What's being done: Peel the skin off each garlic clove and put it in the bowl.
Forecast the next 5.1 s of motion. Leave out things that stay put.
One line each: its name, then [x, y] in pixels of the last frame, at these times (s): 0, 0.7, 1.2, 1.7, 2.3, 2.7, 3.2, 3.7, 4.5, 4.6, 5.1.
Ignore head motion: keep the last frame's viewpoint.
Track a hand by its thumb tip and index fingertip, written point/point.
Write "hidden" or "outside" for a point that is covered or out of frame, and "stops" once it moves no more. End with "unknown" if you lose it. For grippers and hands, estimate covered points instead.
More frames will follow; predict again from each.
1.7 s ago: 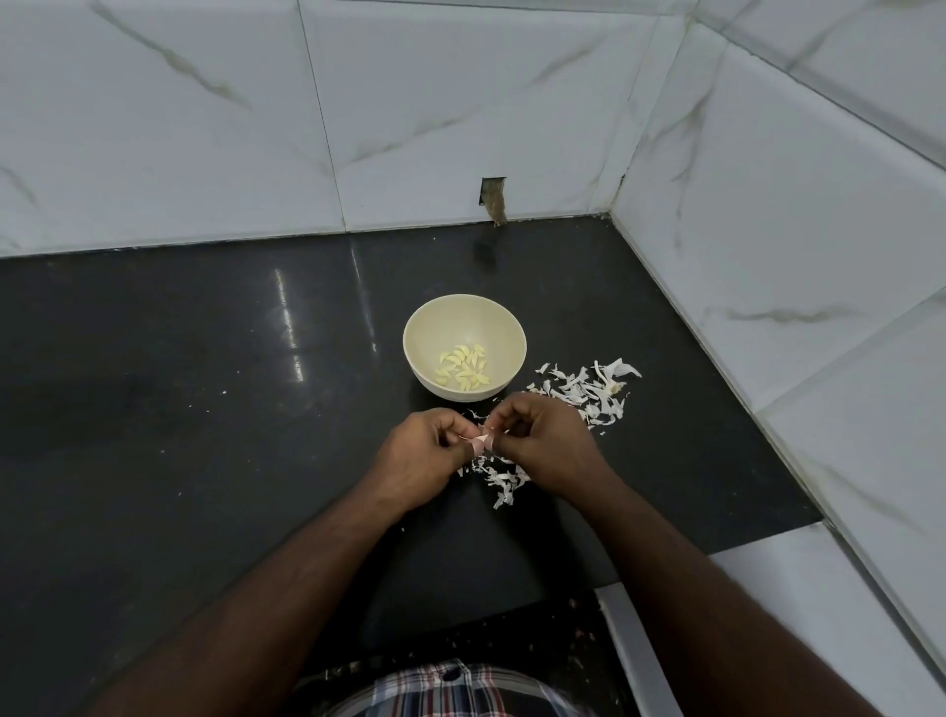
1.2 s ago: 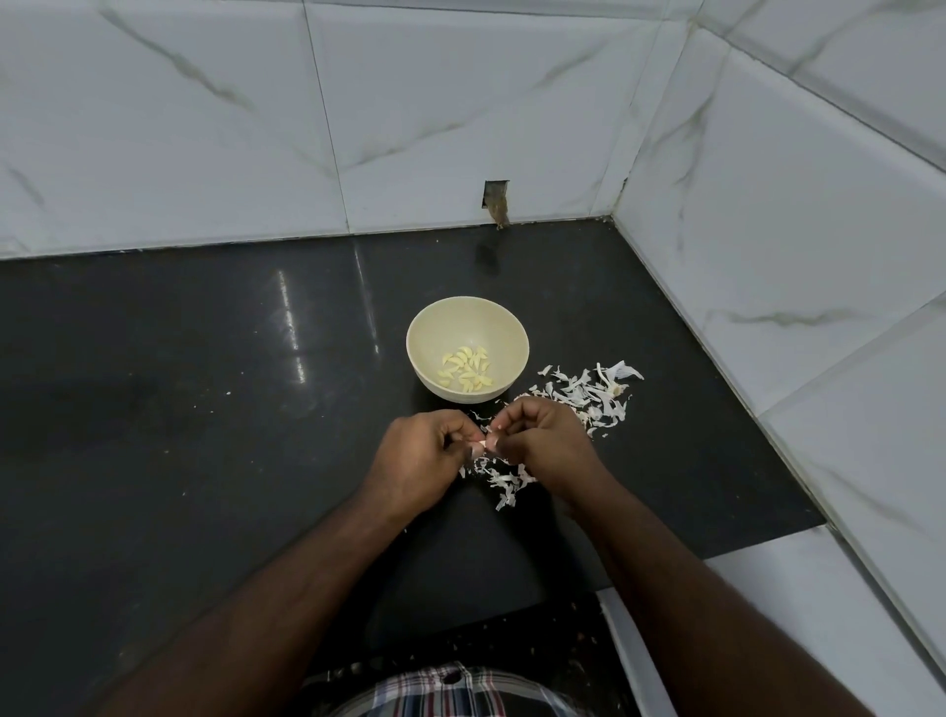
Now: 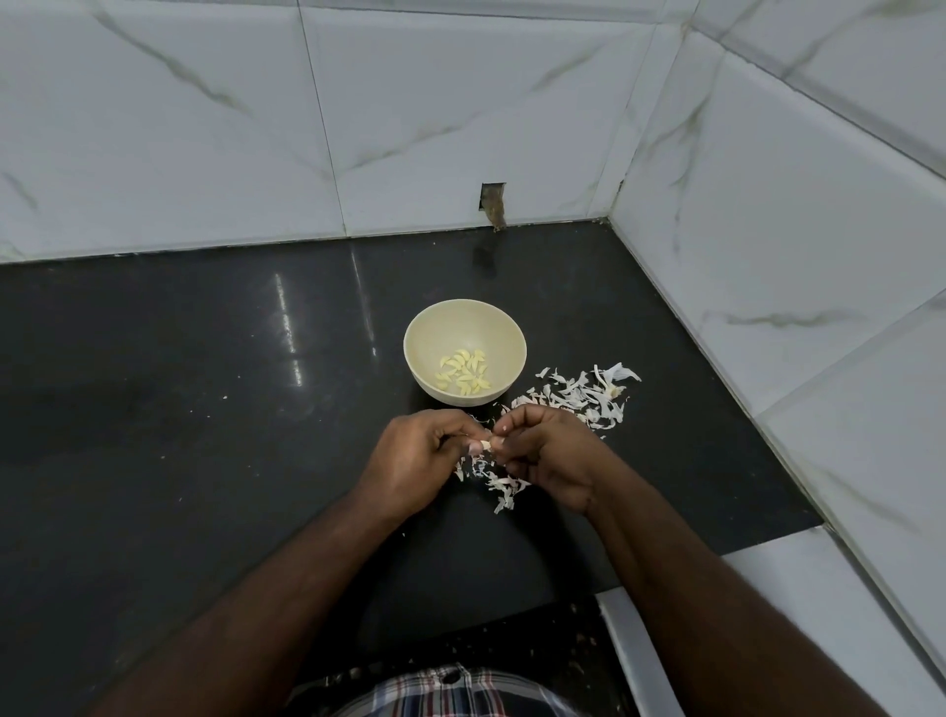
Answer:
small garlic clove: [485, 445] [486, 425] [492, 420] [491, 427] [492, 430] [489, 432] [489, 431] [481, 427] [489, 437] stops
left hand: [475, 440]/[494, 441] [480, 428]/[488, 419] [485, 429]/[483, 423] [482, 432]/[484, 432] [486, 440]/[489, 435] [486, 438]/[490, 435] [485, 440]/[488, 428] [479, 429]/[481, 426] [484, 437]/[487, 431] [482, 437]/[484, 436] [477, 435]/[481, 437]
right hand: [497, 455]/[499, 433] [502, 424]/[497, 420] [495, 425]/[497, 416] [498, 431]/[496, 431] [497, 433]/[496, 436] [500, 431]/[497, 433] [493, 447]/[492, 442] [492, 436]/[485, 430] [501, 451]/[494, 451] [494, 445]/[492, 450] [492, 440]/[490, 451]

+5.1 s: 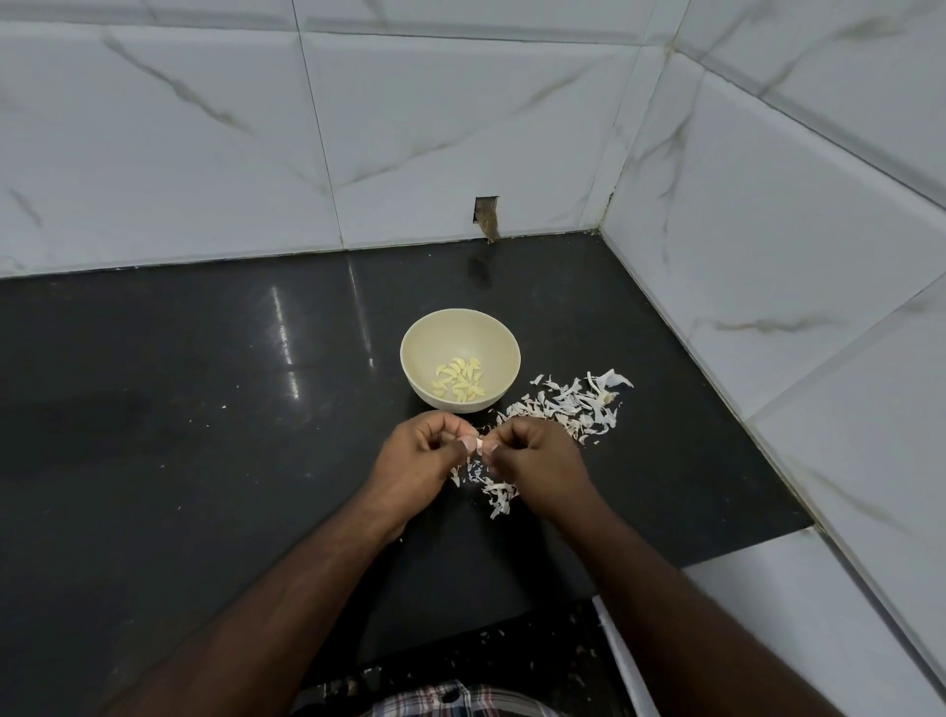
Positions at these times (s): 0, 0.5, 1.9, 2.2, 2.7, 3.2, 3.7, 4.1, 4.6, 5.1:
left hand: [473, 441]/[477, 442] [472, 438]/[476, 442] [476, 447]/[477, 417] [474, 441]/[468, 405] [473, 437]/[466, 413] [476, 442]/[471, 417] [462, 429]/[455, 411] [469, 434]/[463, 412] [466, 432]/[462, 411] [474, 436]/[470, 424]
right hand: [488, 445]/[486, 456] [492, 442]/[486, 449] [488, 447]/[481, 454] [482, 449]/[481, 451] [490, 441]/[484, 446] [482, 446]/[486, 453] [486, 437]/[485, 441] [472, 441]/[469, 413] [490, 432]/[493, 433] [480, 437]/[482, 432]

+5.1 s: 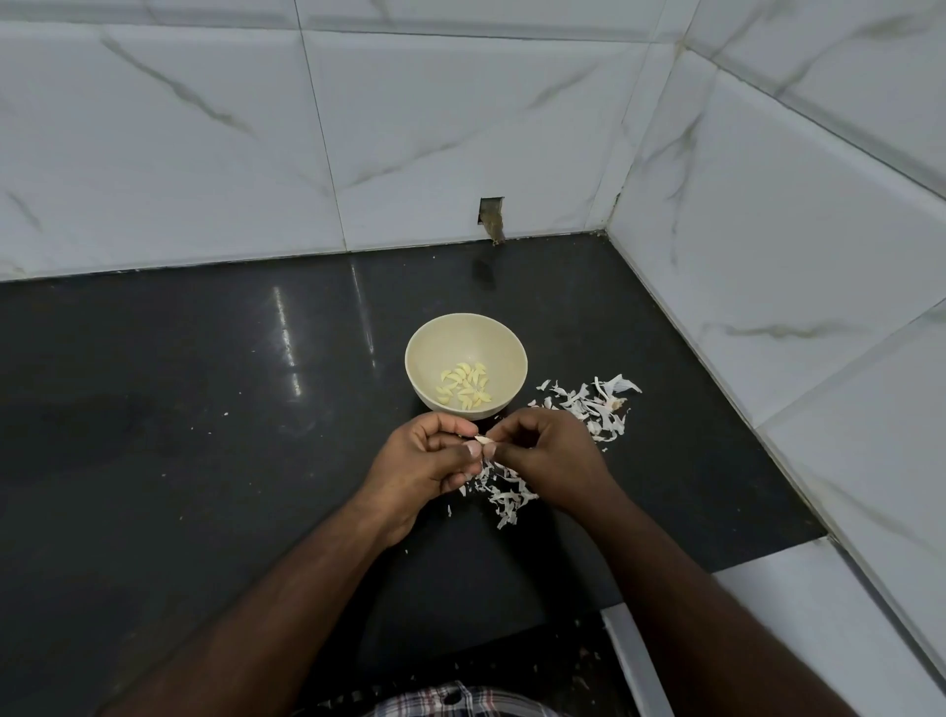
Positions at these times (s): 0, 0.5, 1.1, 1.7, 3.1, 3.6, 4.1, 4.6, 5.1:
small garlic clove: [483, 441] [480, 444] [491, 376] hidden hidden hidden hidden hidden hidden
left hand: [481, 446]/[476, 433] [474, 443]/[468, 432] [468, 463]/[470, 452] [498, 498]/[507, 500] [505, 455]/[509, 456] [501, 453]/[508, 455] [492, 460]/[500, 466] [498, 447]/[504, 453] [496, 453]/[504, 463]
right hand: [486, 447]/[488, 441] [486, 447]/[485, 426] [495, 371]/[494, 366] [537, 467]/[531, 462] [519, 461]/[518, 468] [518, 451]/[511, 451] [513, 446]/[509, 451] [519, 454]/[513, 452] [509, 453]/[514, 456]

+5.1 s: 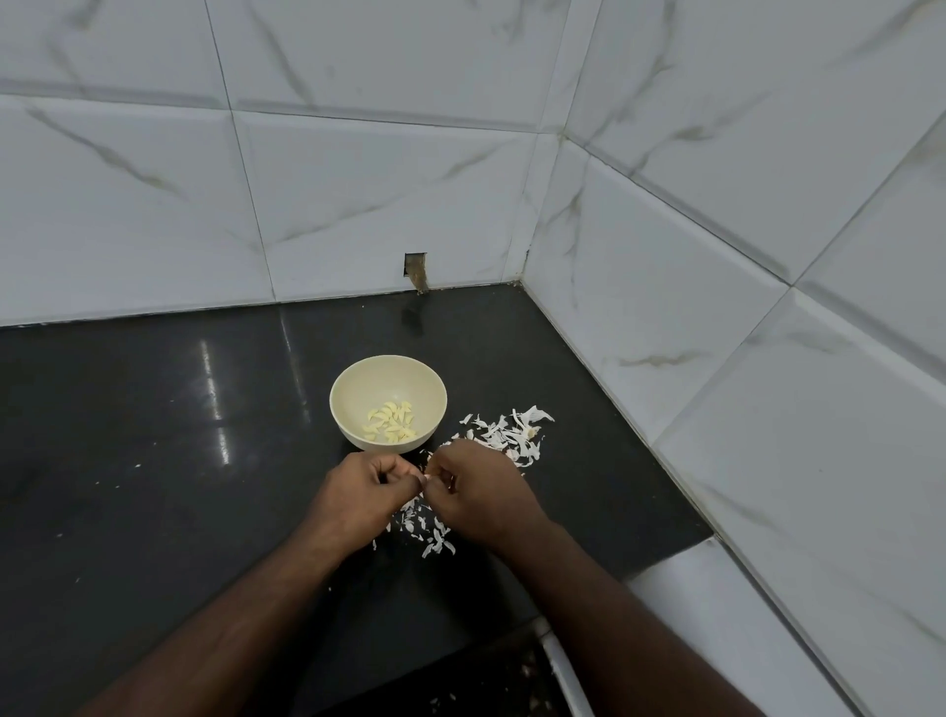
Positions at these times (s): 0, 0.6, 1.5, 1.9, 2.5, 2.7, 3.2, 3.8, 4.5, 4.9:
left hand: [417, 479]/[423, 487] [420, 483]/[424, 498] [422, 472]/[429, 488] [427, 467]/[420, 484] [426, 470]/[426, 464] [424, 474]/[424, 474] [411, 477]/[420, 478] [425, 473]/[425, 471] stops
right hand: [427, 477]/[433, 480] [426, 480]/[439, 481] [428, 477]/[421, 462] [435, 463]/[433, 453] [430, 473]/[437, 463] [425, 474]/[444, 466] [430, 473]/[437, 470] [435, 477]/[448, 465] [427, 479]/[440, 468] [422, 478]/[434, 472]

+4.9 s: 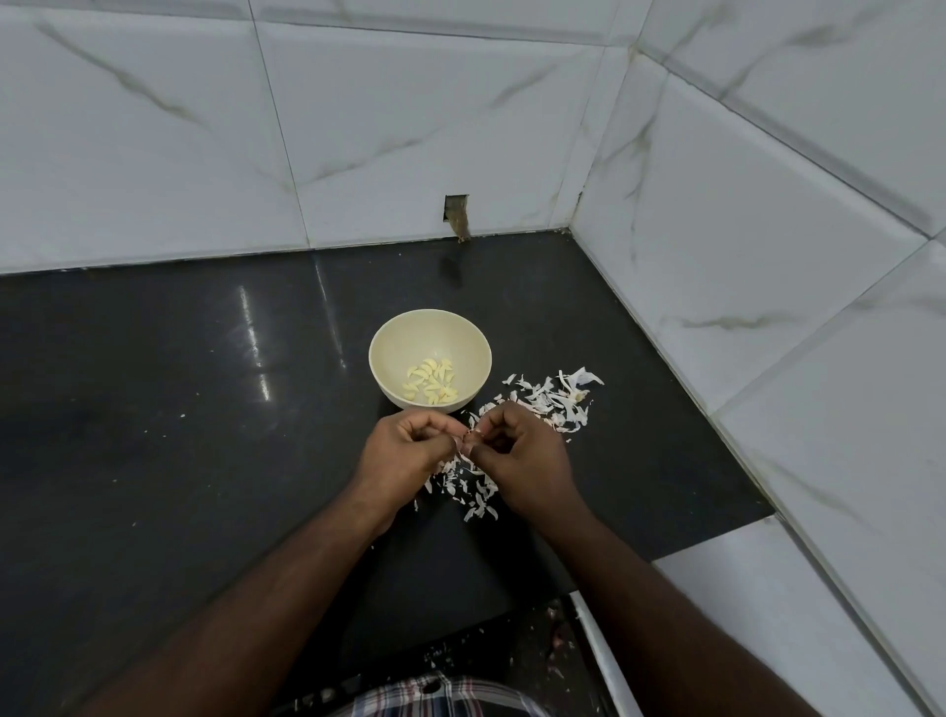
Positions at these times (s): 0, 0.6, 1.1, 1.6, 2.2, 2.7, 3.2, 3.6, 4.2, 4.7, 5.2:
small garlic clove: [461, 442] [447, 438] [456, 439] [460, 442] [431, 392] hidden hidden hidden hidden hidden hidden
left hand: [458, 445]/[467, 436] [443, 440]/[445, 423] [455, 451]/[455, 425] [459, 459]/[449, 425] [435, 400]/[424, 380] [439, 389]/[440, 387] [457, 448]/[467, 436] [463, 457]/[463, 466] [458, 463]/[466, 469] [450, 458]/[454, 470] [455, 447]/[458, 461]
right hand: [465, 443]/[479, 439] [488, 432]/[486, 431] [480, 422]/[476, 412] [480, 427]/[472, 420] [487, 425]/[488, 434] [490, 474]/[488, 486] [499, 454]/[476, 448] [481, 456]/[477, 445] [483, 465]/[483, 454] [489, 468]/[477, 463] [484, 463]/[480, 456]

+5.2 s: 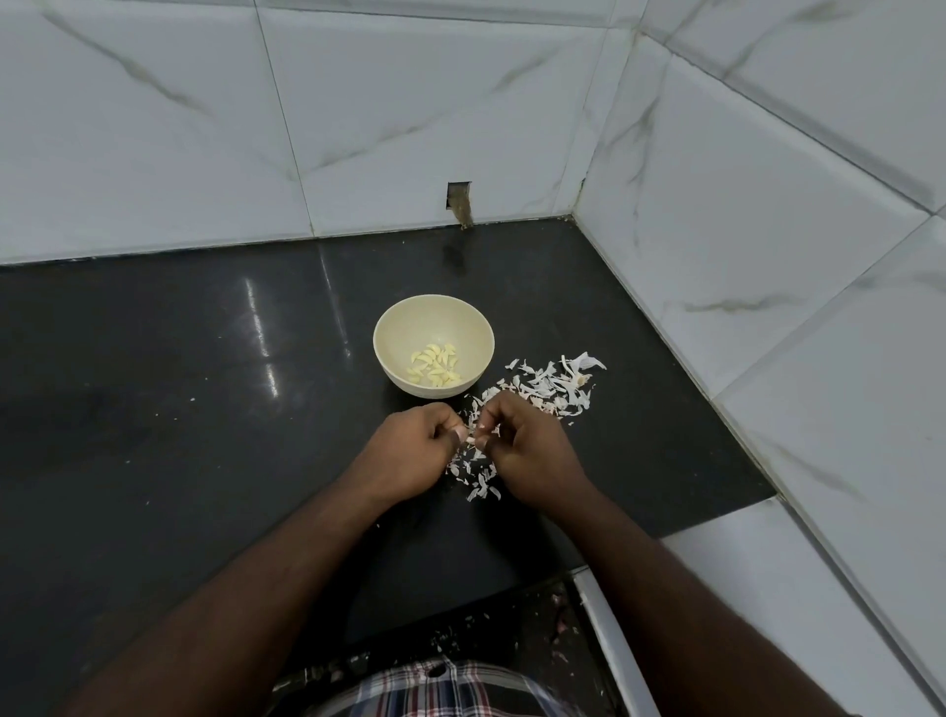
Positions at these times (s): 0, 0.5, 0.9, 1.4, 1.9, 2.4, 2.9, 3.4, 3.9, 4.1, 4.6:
small garlic clove: [471, 435] [470, 431] [473, 428] [478, 427] [469, 421] [469, 419] [462, 427] [470, 417] [424, 358] hidden hidden
left hand: [458, 427]/[461, 441] [462, 422]/[464, 438] [462, 421]/[467, 434] [463, 419]/[469, 431] [458, 415]/[467, 427] [461, 418]/[465, 429] [470, 430]/[459, 425] [477, 413]/[473, 418] [419, 358]/[431, 349] [426, 362]/[431, 361] [450, 416]/[454, 421]
right hand: [486, 443]/[483, 435] [478, 428]/[480, 426] [483, 432]/[488, 422] [484, 438]/[491, 418] [491, 429]/[494, 414] [477, 426]/[477, 406] [491, 414]/[496, 401] [478, 415]/[482, 403] [498, 430]/[489, 424] [484, 437]/[478, 444] [475, 429]/[481, 433]

